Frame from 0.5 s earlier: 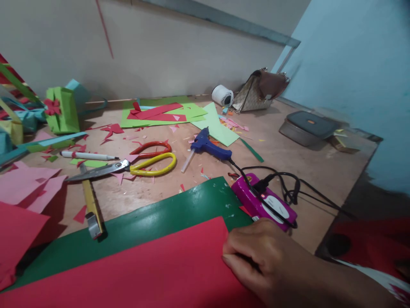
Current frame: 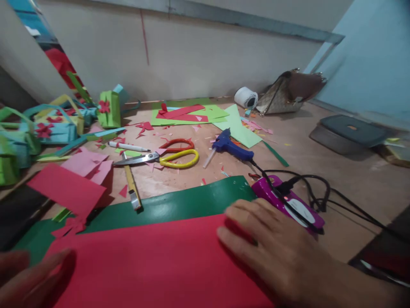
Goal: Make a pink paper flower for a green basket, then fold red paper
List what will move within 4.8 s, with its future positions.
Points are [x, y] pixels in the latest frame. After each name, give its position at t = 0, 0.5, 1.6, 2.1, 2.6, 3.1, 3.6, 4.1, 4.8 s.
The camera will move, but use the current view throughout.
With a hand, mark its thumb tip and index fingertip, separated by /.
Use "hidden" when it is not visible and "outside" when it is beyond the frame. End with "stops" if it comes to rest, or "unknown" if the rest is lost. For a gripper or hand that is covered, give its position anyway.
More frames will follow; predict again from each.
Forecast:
large red paper sheet: [154, 267] [141, 276] [142, 282] [150, 292] [143, 282] [137, 295] outside [118, 296] [86, 296]
right hand: [240, 248]/[224, 247] [240, 273]/[202, 276] [252, 251]/[213, 252] outside/[244, 293] outside/[245, 287] outside outside [229, 237]/[239, 266] [220, 266]/[195, 224]

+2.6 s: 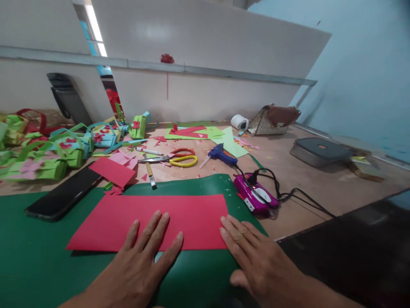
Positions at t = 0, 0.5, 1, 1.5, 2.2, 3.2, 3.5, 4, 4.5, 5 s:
large red paper sheet: [157, 221] [155, 220] [142, 220] [147, 215] [131, 213] [129, 206] stops
left hand: outside/[184, 238] [172, 294]/[180, 240] [165, 256]/[175, 256] [167, 244]/[177, 248] [180, 224]/[174, 246] [171, 215]/[164, 234] stops
right hand: [229, 261]/[219, 233] [231, 251]/[212, 237] [199, 253]/[191, 248] [207, 192]/[212, 209] [204, 219]/[190, 194] [204, 201]/[192, 187] [204, 202]/[193, 188] [208, 200]/[198, 197] [203, 244]/[194, 241] [202, 248]/[196, 237]

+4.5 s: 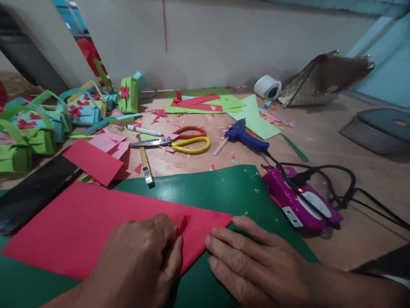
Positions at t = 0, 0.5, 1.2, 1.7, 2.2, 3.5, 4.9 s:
large red paper sheet: [110, 226] [111, 224] [114, 223] [107, 233] [106, 237] [114, 250] [107, 244]
left hand: [171, 232]/[165, 254] [171, 230]/[164, 254] [170, 230]/[166, 242] [170, 285]/[199, 251] outside/[193, 272] outside outside/[170, 283]
right hand: [224, 290]/[209, 279] [221, 289]/[210, 263] [229, 304]/[206, 256] outside/[203, 258] outside/[203, 259] [220, 286]/[214, 234] [221, 266]/[209, 242]

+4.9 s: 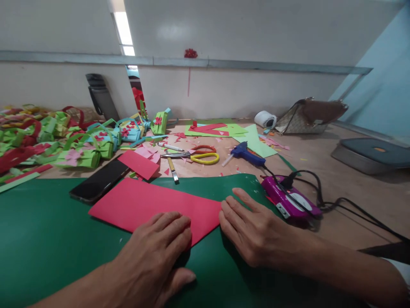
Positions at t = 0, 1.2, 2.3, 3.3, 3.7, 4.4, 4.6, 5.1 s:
large red paper sheet: [157, 207] [163, 229] [176, 236] [169, 207] [164, 203] [187, 193] [196, 199] [201, 191]
left hand: [197, 272]/[194, 239] [168, 247]/[174, 247] [161, 265]/[177, 225] [171, 271]/[167, 210] [174, 265]/[177, 215] [180, 254]/[179, 206] [186, 254]/[183, 202] [204, 227]/[204, 217]
right hand: [229, 226]/[220, 217] [234, 289]/[212, 266] [213, 247]/[204, 251] [206, 230]/[201, 233] unknown

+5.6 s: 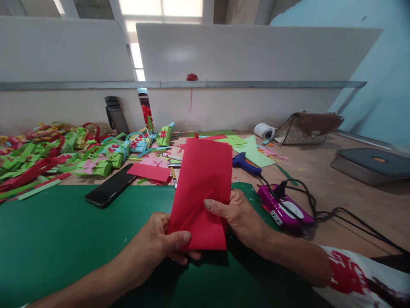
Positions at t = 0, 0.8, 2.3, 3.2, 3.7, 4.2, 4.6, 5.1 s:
large red paper sheet: [202, 195] [199, 198] [186, 205] [189, 205] [187, 201] [185, 206] [185, 206] [183, 201]
left hand: [202, 234]/[200, 235] [198, 221]/[203, 236] [172, 265]/[187, 248] [172, 285]/[187, 254] [177, 302]/[197, 254] [179, 302]/[194, 260] [177, 305]/[193, 258] [154, 243]/[167, 238]
right hand: [203, 202]/[200, 203] [199, 196]/[197, 199] [207, 235]/[198, 241] [231, 239]/[215, 230] [203, 281]/[191, 233] [196, 210]/[192, 195] [203, 209]/[186, 207] [196, 200]/[199, 209]

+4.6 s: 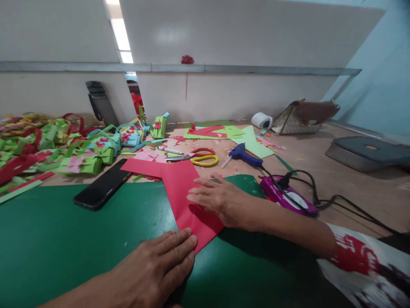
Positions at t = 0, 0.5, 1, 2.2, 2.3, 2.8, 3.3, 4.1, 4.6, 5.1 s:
large red paper sheet: [189, 204] [186, 199] [166, 196] [154, 176] [151, 177] [161, 182] [177, 190] [173, 189] [172, 189] [149, 205]
left hand: outside/[203, 260] [161, 251]/[174, 244] [174, 203]/[191, 200] [169, 195]/[164, 205] [166, 193]/[162, 202] [175, 195]/[166, 190] unknown
right hand: [208, 205]/[189, 204] [201, 197]/[204, 206] [222, 217]/[209, 216] [217, 193]/[216, 204] [218, 191]/[222, 202] [211, 184]/[203, 175] [209, 212]/[199, 187] [203, 222]/[196, 223] [217, 230]/[198, 229] [214, 220]/[202, 217]

